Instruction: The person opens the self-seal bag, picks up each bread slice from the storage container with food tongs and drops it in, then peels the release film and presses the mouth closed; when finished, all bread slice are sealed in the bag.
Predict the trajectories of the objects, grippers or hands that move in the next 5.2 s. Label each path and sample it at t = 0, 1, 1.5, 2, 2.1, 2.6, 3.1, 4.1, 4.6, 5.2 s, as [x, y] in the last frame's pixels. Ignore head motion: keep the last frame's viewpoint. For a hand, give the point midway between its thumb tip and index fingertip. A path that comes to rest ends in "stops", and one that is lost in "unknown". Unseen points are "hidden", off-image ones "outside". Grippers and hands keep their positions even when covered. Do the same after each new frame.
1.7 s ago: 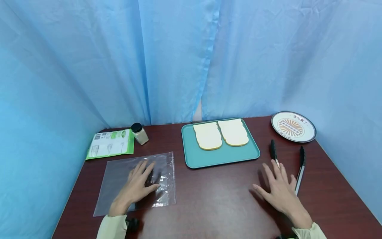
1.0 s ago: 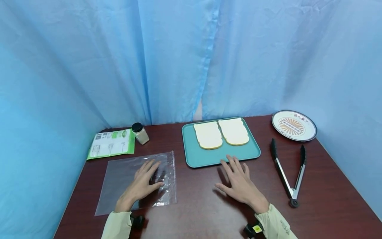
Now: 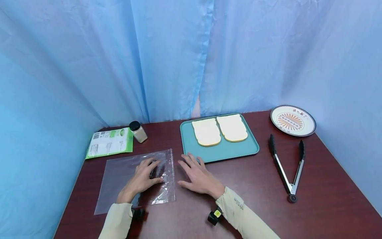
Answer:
right hand: [182, 170] [172, 173] stops

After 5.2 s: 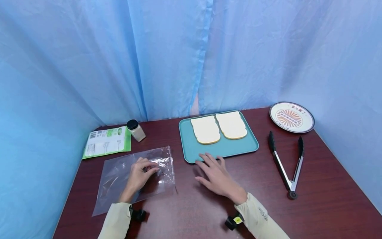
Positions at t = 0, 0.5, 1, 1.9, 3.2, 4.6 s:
right hand: [198, 168] [227, 165] [249, 163] [292, 161] [296, 169] [296, 157]

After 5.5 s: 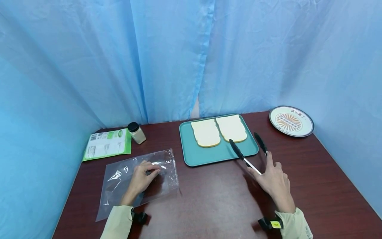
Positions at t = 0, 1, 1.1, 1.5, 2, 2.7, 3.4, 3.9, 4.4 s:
black-tipped metal tongs: [261, 164] [250, 159] [249, 159] [248, 158] [250, 157] [255, 157] [258, 160] [253, 167] [243, 175]
white bread slice: [232, 129] [232, 129] [232, 129] [232, 129] [231, 126] [234, 126] [231, 129] [221, 136] [207, 151]
right hand: [261, 159] [251, 155] [250, 155] [249, 153] [250, 152] [255, 154] [260, 160] [256, 167] [248, 176]

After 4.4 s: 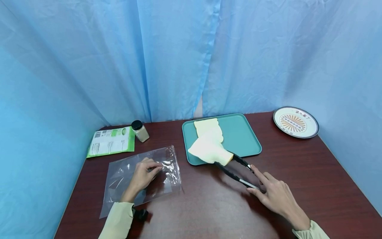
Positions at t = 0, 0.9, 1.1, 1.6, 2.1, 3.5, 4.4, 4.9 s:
black-tipped metal tongs: [245, 175] [231, 183] [230, 183] [227, 183] [221, 183] [208, 182] [207, 180] [206, 180]
white bread slice: [209, 150] [192, 168] [190, 170] [188, 174] [182, 177] [171, 178] stops
right hand: [251, 176] [238, 184] [237, 184] [234, 184] [228, 185] [215, 182] stops

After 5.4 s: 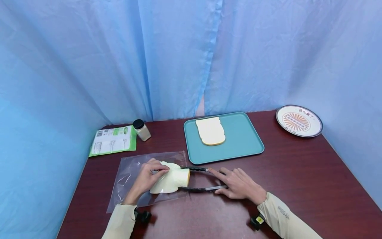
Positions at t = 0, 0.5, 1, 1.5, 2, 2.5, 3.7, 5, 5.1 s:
black-tipped metal tongs: [207, 180] [202, 179] [202, 180] [201, 179] [198, 179] [195, 179] stops
white bread slice: [169, 178] [165, 178] [165, 179] [164, 178] [161, 179] [158, 180] stops
right hand: [214, 180] [209, 179] [209, 180] [208, 179] [205, 179] [202, 178] stops

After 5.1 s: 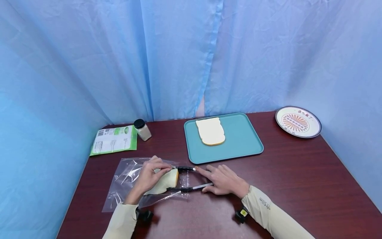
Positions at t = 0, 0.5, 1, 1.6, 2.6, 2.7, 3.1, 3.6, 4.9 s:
black-tipped metal tongs: [194, 179] [194, 179] [192, 180] [190, 180] [189, 179] [189, 180] [186, 180] [185, 178] [218, 159]
white bread slice: [158, 180] [157, 180] [155, 182] [153, 180] [151, 177] [151, 179] stops
right hand: [201, 178] [201, 178] [199, 180] [196, 179] [195, 179] [195, 180] [194, 180] [192, 177] [225, 161]

